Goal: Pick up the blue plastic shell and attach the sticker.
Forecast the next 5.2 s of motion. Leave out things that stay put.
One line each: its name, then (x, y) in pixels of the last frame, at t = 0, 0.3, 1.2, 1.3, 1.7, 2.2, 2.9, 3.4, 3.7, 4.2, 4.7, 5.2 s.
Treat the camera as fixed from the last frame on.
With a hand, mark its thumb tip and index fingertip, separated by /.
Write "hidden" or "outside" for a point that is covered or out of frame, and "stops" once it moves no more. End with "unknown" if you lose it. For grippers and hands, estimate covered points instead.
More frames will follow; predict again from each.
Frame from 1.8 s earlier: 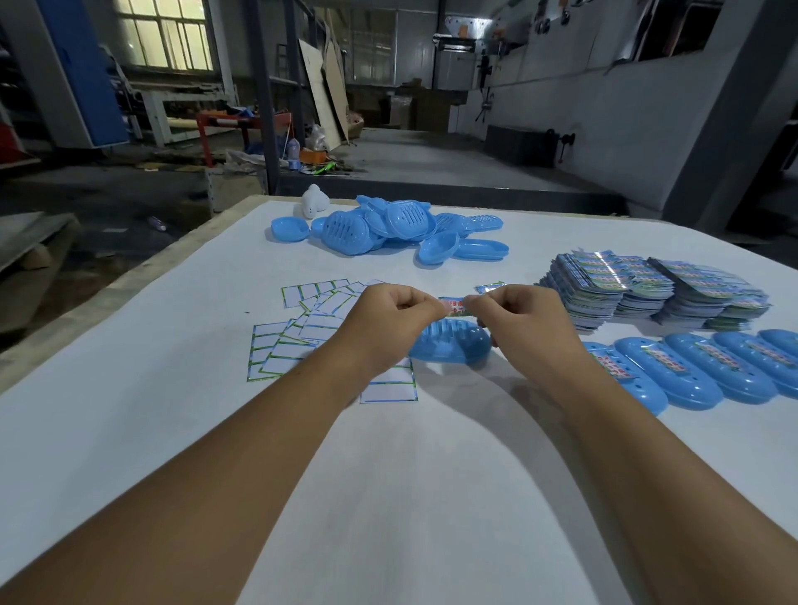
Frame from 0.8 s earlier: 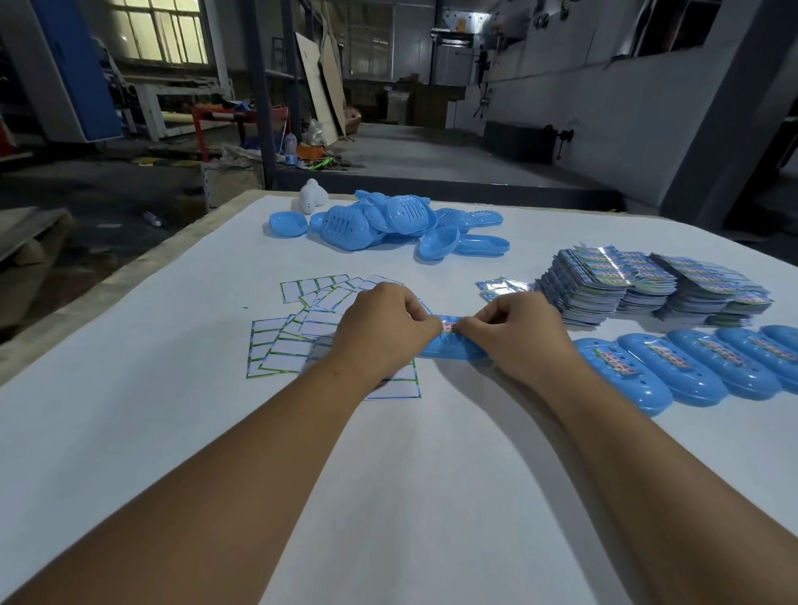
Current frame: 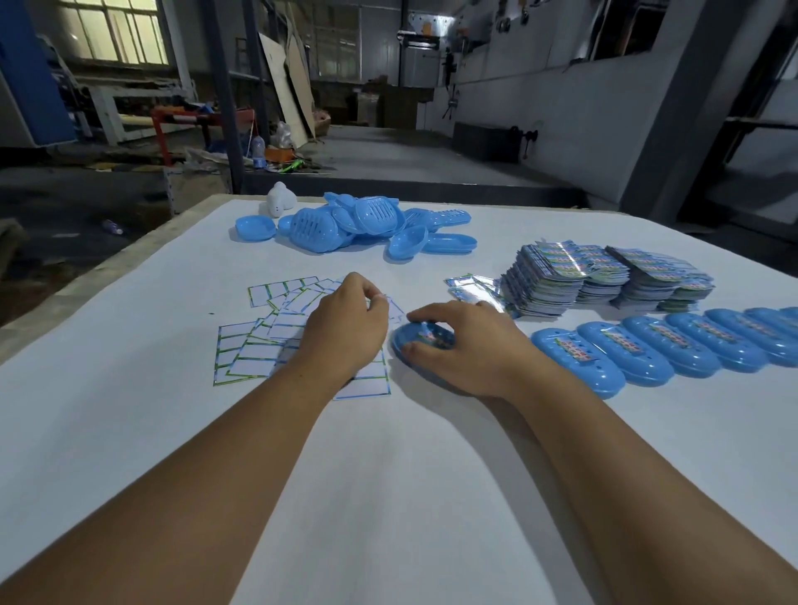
blue plastic shell: (426, 343) (505, 380) (586, 359) stops
colorful sticker: (430, 333) (466, 337) (567, 347) (578, 348) stops
blue plastic shell: (407, 242) (407, 242) (407, 242) (407, 242) (414, 237) (419, 231) (415, 305) (419, 328) (417, 327) (425, 332) stops
mostly empty sticker sheet: hidden hidden hidden hidden hidden hidden hidden (348, 320) (347, 313) (391, 284) (421, 279) (420, 282)
colorful sticker: hidden hidden hidden hidden hidden hidden hidden (351, 346) (344, 345) (384, 320) (421, 312) (423, 314)
left hand: (378, 292)/(374, 298) (387, 299)/(377, 302) (386, 299)/(376, 305) (386, 288)/(378, 296) (416, 253)/(406, 242) (413, 222)/(406, 231) (361, 278)/(366, 304) (366, 331)/(328, 295) (360, 330)/(329, 292) (402, 299)/(400, 289) (397, 300)/(399, 319) (403, 306)/(411, 321)
right hand: (403, 341)/(407, 312) (462, 352)/(487, 348) (490, 322)/(471, 314) (470, 321)/(453, 317) (444, 310)/(429, 305) (447, 303)/(432, 290) (408, 328)/(427, 292) (416, 342)/(430, 311) (415, 340)/(429, 310) (418, 309)/(422, 287) (439, 296)/(431, 282) (431, 304)/(448, 310)

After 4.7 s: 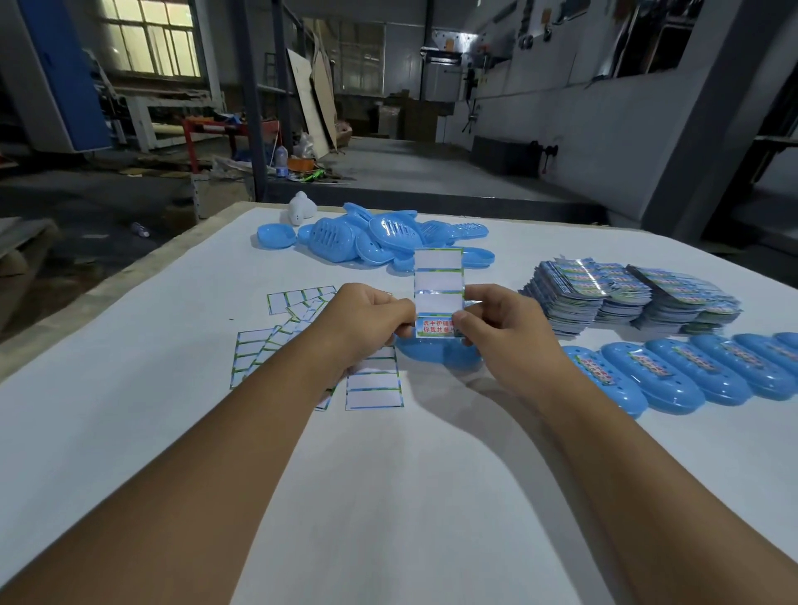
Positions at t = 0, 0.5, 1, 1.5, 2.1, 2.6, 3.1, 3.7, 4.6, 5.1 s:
mostly empty sticker sheet: (439, 293) (437, 296) (442, 290) (429, 283) (402, 286) (394, 303) (365, 331) (310, 343) stops
colorful sticker: (436, 326) (439, 327) (436, 331) (442, 320) (438, 318) (444, 317) (451, 316) (455, 316) (448, 307) (445, 320)
left hand: (413, 313)/(415, 332) (419, 319)/(427, 334) (430, 324)/(437, 334) (414, 306)/(416, 319) (374, 286)/(376, 308) (348, 302)/(356, 303) (349, 321)/(323, 320) (445, 327)/(457, 332) (435, 292)/(433, 310) (429, 316)/(426, 332)
right hand: (455, 311)/(448, 296) (447, 318)/(464, 324) (434, 330)/(436, 342) (444, 319)/(443, 343) (460, 326)/(458, 350) (476, 316)/(467, 322) (466, 322)/(470, 340) (461, 319)/(473, 335) (464, 306)/(468, 332) (461, 313)/(490, 343)

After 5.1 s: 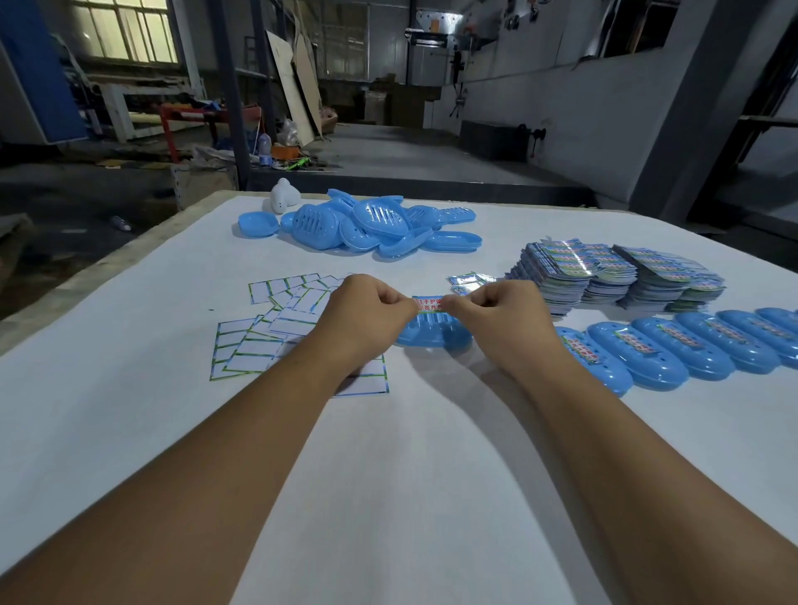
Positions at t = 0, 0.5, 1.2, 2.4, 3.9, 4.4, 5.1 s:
blue plastic shell: (433, 329) (431, 331) (433, 333) (569, 373) (594, 362) stops
colorful sticker: (429, 304) (430, 316) hidden hidden (580, 351) stops
blue plastic shell: (380, 218) (380, 218) (380, 218) (380, 218) (397, 224) (410, 293) (429, 344)
left hand: (413, 301)/(411, 317) (410, 309)/(400, 330) (418, 302)/(392, 296) (398, 299)/(391, 304) (392, 212)/(388, 226) (362, 267)/(376, 286) (411, 314)/(393, 316)
right hand: (446, 297)/(475, 326) (445, 310)/(465, 333) (444, 308)/(466, 329) (535, 341)/(511, 310) (454, 296)/(441, 273) (421, 304)/(429, 283) (481, 316)/(489, 314)

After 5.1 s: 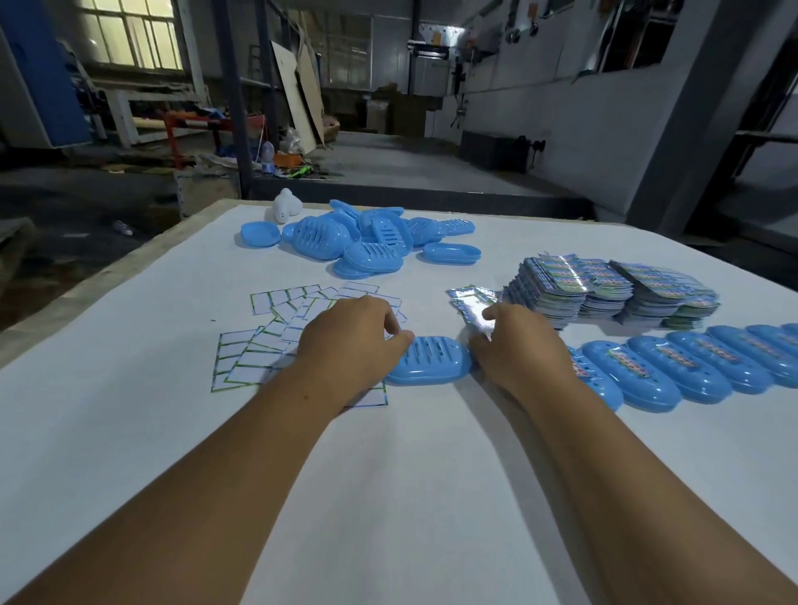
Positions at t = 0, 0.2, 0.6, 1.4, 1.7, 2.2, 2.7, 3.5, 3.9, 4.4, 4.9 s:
colorful sticker sheet: (479, 309) (481, 309) (407, 305) (410, 319) (428, 289) (445, 320) (448, 324) (436, 329) (440, 333) (362, 341) hidden
colorful sticker: hidden hidden hidden hidden (395, 274) (436, 285) (435, 290) (435, 307) (453, 298) (451, 299) (442, 308)
left hand: (410, 328)/(392, 329) (406, 322)/(393, 331) (395, 276)/(395, 321) (410, 288)/(407, 291) (402, 276)/(400, 277) (405, 286)/(410, 289) (407, 298)/(417, 311) (427, 308)/(435, 316) (412, 298)/(412, 313) (336, 282)/(323, 298) (422, 296)/(414, 315)
right hand: (479, 330)/(486, 328) (493, 332)/(503, 345) (449, 306)/(437, 314) (433, 311)/(436, 274) (444, 314)/(452, 278) (443, 296)/(453, 268) (445, 297)/(454, 274) (441, 307)/(434, 328) (464, 299)/(459, 329) (476, 302)/(494, 324) (457, 303)/(465, 332)

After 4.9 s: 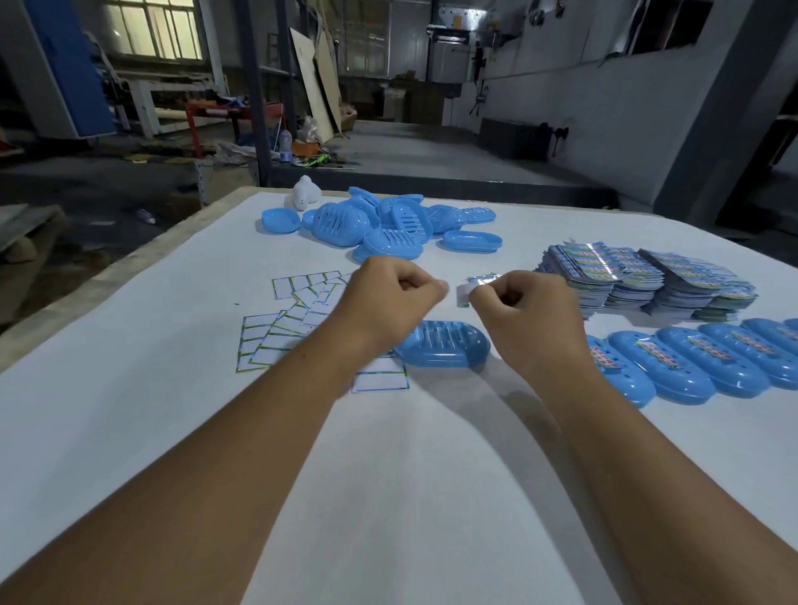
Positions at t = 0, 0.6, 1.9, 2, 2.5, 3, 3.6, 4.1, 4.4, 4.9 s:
blue plastic shell: (441, 344) (441, 344) (442, 347) (442, 348) (442, 351) (439, 348) (521, 380) (594, 379) (614, 369) (614, 369)
colorful sticker: (466, 294) (455, 287) (441, 332) (440, 333) (438, 332) (436, 332) hidden hidden hidden (603, 357)
left hand: (446, 282)/(437, 301) (453, 282)/(452, 293) (425, 329)/(408, 334) (427, 331)/(408, 336) (438, 322)/(413, 316) (439, 313)/(399, 332) (416, 302)/(390, 323) (416, 305)/(391, 322) (412, 306)/(389, 320) (391, 257)/(370, 223)
right hand: (482, 289)/(490, 318) (459, 287)/(463, 318) (447, 323)/(468, 344) (448, 323)/(468, 343) (450, 324)/(474, 345) (442, 317)/(460, 311) (468, 364)/(503, 335) (553, 357)/(544, 324) (502, 325)/(504, 305) (465, 305)/(458, 291)

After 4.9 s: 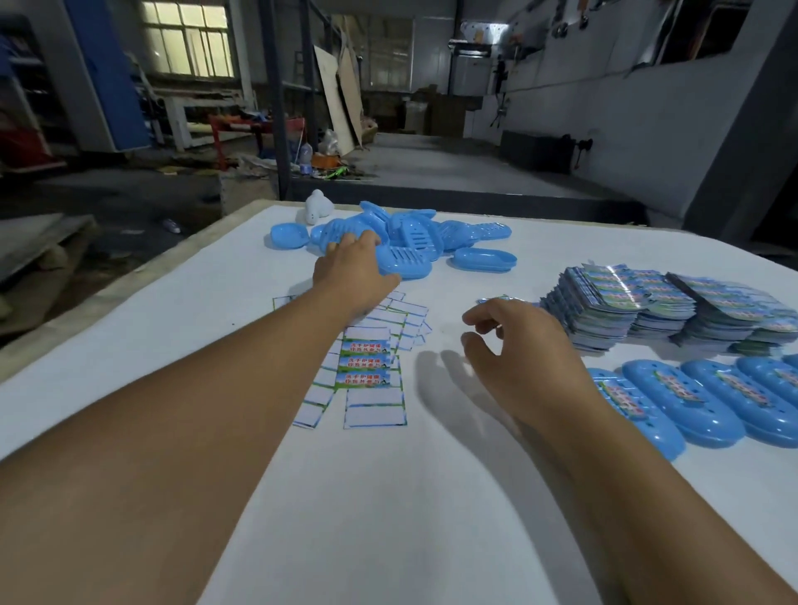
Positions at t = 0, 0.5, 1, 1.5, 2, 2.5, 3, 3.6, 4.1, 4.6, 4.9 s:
colorful sticker sheet: (367, 357) (367, 357) (367, 357) (367, 357) (367, 357) (367, 352) (368, 348) (387, 298) (438, 321) (440, 333) (441, 335)
blue plastic shell: (401, 262) (404, 263) (404, 265) (417, 263) (416, 261) (446, 347) (447, 368) (448, 376) stops
left hand: (396, 276)/(375, 241) (394, 276)/(382, 248) (399, 295)/(384, 273) (407, 266)/(393, 252) (417, 276)/(402, 247) (445, 357)/(443, 321) (387, 369)/(360, 321) (392, 324)/(381, 322) (425, 310)/(419, 319) (407, 312)/(408, 335) (417, 316)/(419, 330)
right hand: (470, 333)/(463, 316) (464, 327)/(461, 312) (465, 329)/(462, 314) (470, 324)/(467, 309) (472, 322)/(471, 308) (466, 327)/(470, 311) (460, 342)/(459, 337) (463, 327)/(462, 319) (456, 308)/(456, 323) (450, 314)/(448, 308) (441, 317)/(456, 329)

